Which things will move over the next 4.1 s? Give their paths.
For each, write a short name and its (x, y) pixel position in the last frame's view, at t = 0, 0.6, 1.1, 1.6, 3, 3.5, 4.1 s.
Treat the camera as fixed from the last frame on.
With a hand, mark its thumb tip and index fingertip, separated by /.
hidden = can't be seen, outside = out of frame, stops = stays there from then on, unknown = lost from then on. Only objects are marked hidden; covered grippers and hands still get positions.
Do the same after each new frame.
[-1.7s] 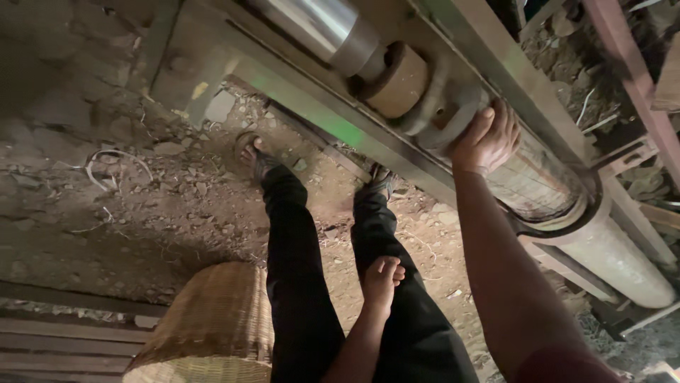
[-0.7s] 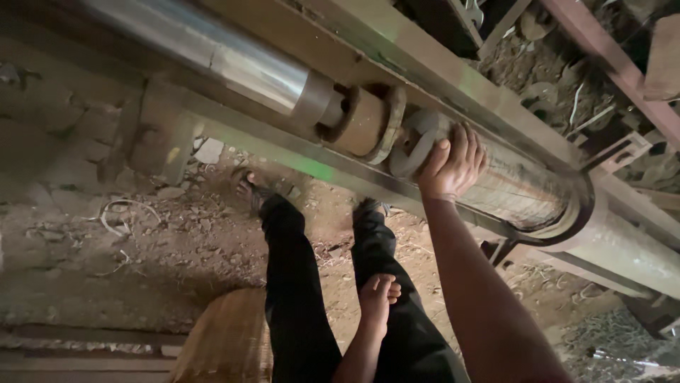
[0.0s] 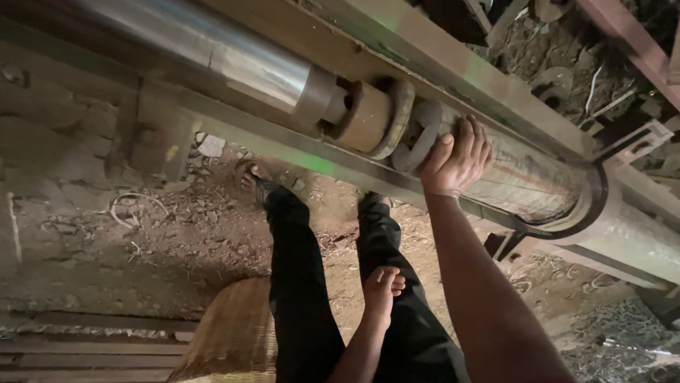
long fibre roller on a shaft: (510, 172) (512, 173) (510, 175) (510, 177) (519, 180) stops
left hand: (394, 263)/(400, 266) (395, 264)/(401, 267) (394, 267)/(400, 268) (392, 270)/(398, 272) (386, 279)/(392, 282) stops
right hand: (448, 133)/(462, 117) (450, 134)/(463, 118) (451, 134)/(464, 119) (448, 130)/(464, 117) (429, 159)/(476, 110) (436, 170)/(470, 113) (435, 165)/(474, 117)

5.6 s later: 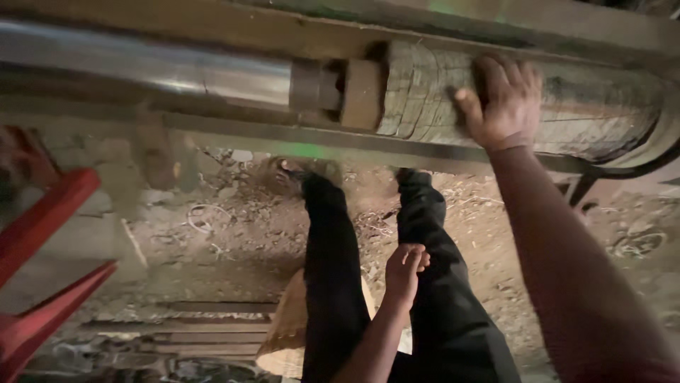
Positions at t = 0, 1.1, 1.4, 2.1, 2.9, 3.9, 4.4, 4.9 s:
long fibre roller on a shaft: (563, 109) (569, 106) (571, 107) (571, 105) (573, 99) (562, 99) (568, 95) (565, 94)
left hand: (418, 246)/(424, 247) (451, 102)/(442, 65) (453, 100)/(442, 64) (449, 100)/(440, 65) (449, 94)/(441, 64) (391, 102)/(340, 44) (415, 109)/(368, 29) (407, 101)/(358, 29)
right hand: (457, 93)/(482, 63) (465, 90)/(476, 73) (467, 88)/(476, 75) (461, 90)/(474, 75) (462, 73)/(484, 63) (474, 73)/(486, 62) stops

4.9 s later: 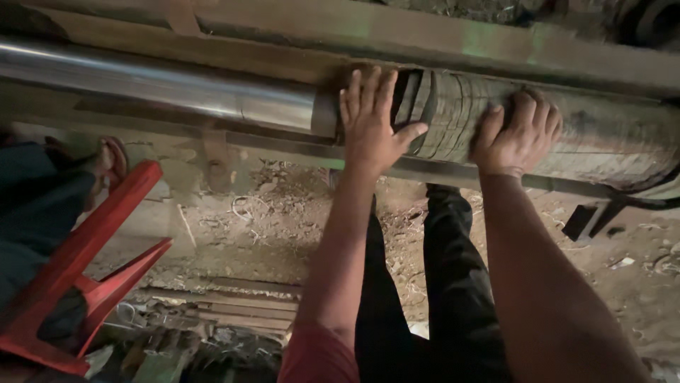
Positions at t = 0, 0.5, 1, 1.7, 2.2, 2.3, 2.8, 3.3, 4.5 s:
stack of worn fibre discs: (419, 112) (419, 112) (403, 107) (412, 104) (411, 109) (401, 113) (400, 106) (390, 123) hidden
long fibre roller on a shaft: (584, 134) (588, 135) (583, 141) (586, 138) (579, 134) (578, 135) (575, 135) (583, 136) (568, 146)
left hand: (433, 129)/(391, 65) (442, 133)/(405, 63) (466, 160)/(484, 91) (447, 150)/(429, 90) (440, 127)/(373, 81) (419, 124)/(349, 85) (412, 129)/(361, 101) (398, 151)/(373, 147) (308, 69)/(288, 49)
right hand: (501, 106)/(515, 92) (500, 104)/(514, 92) (500, 105)/(512, 96) (495, 105)/(510, 94) (498, 107)/(511, 94) (499, 106)/(513, 93) (502, 104)/(515, 91) (506, 105)/(517, 93) (497, 88)/(525, 65)

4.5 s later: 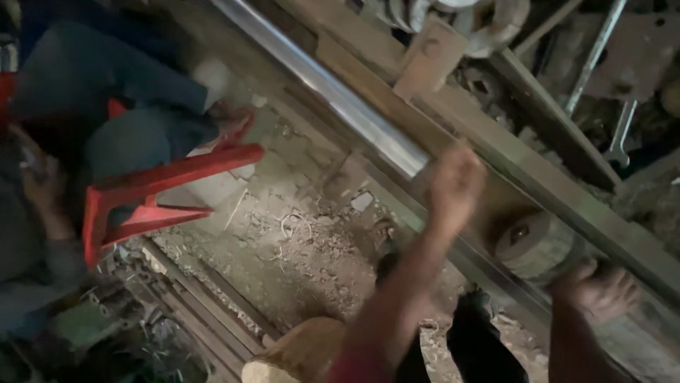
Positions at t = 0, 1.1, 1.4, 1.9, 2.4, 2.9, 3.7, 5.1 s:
stack of worn fibre discs: (534, 247) (517, 243) (496, 225) (463, 358) hidden hidden hidden hidden
long fibre roller on a shaft: (637, 335) (648, 331) (647, 330) (644, 327) (634, 331) (641, 334) (662, 343) (653, 340)
left hand: (481, 167)/(468, 149) (516, 278)/(508, 245) (494, 255)/(485, 223) (461, 337)/(452, 309) (446, 72)/(438, 55) (537, 251)/(540, 236) (647, 303)/(619, 264) (587, 279)/(585, 246)
right hand: (594, 258)/(618, 255) (588, 272)/(597, 268) (591, 273)/(599, 269) (616, 258)/(616, 259) (612, 253)/(628, 253) (602, 264)/(609, 263) (602, 276)/(623, 273) (584, 277)/(599, 275)

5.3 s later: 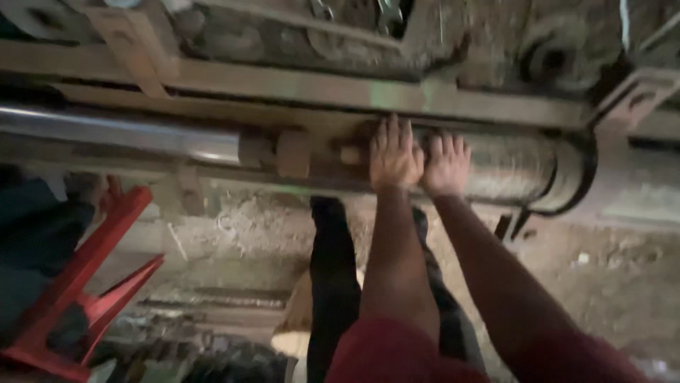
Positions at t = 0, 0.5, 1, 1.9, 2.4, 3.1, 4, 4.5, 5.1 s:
right hand: (419, 148)/(428, 137) (420, 147)/(428, 139) (421, 144)/(427, 137) (417, 143)/(429, 138) (416, 145)/(425, 136) (414, 143)/(421, 121) (414, 144)/(423, 125) stops

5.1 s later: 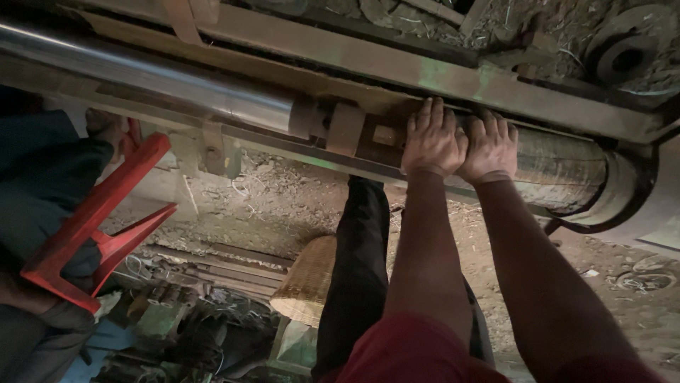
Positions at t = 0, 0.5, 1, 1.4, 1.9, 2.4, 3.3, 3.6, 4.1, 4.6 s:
right hand: (457, 134)/(472, 114) (459, 133)/(474, 116) (460, 132)/(474, 119) (459, 133)/(474, 119) (461, 131)/(474, 120) (461, 130)/(476, 122) (464, 130)/(476, 123) (467, 129)/(479, 123) stops

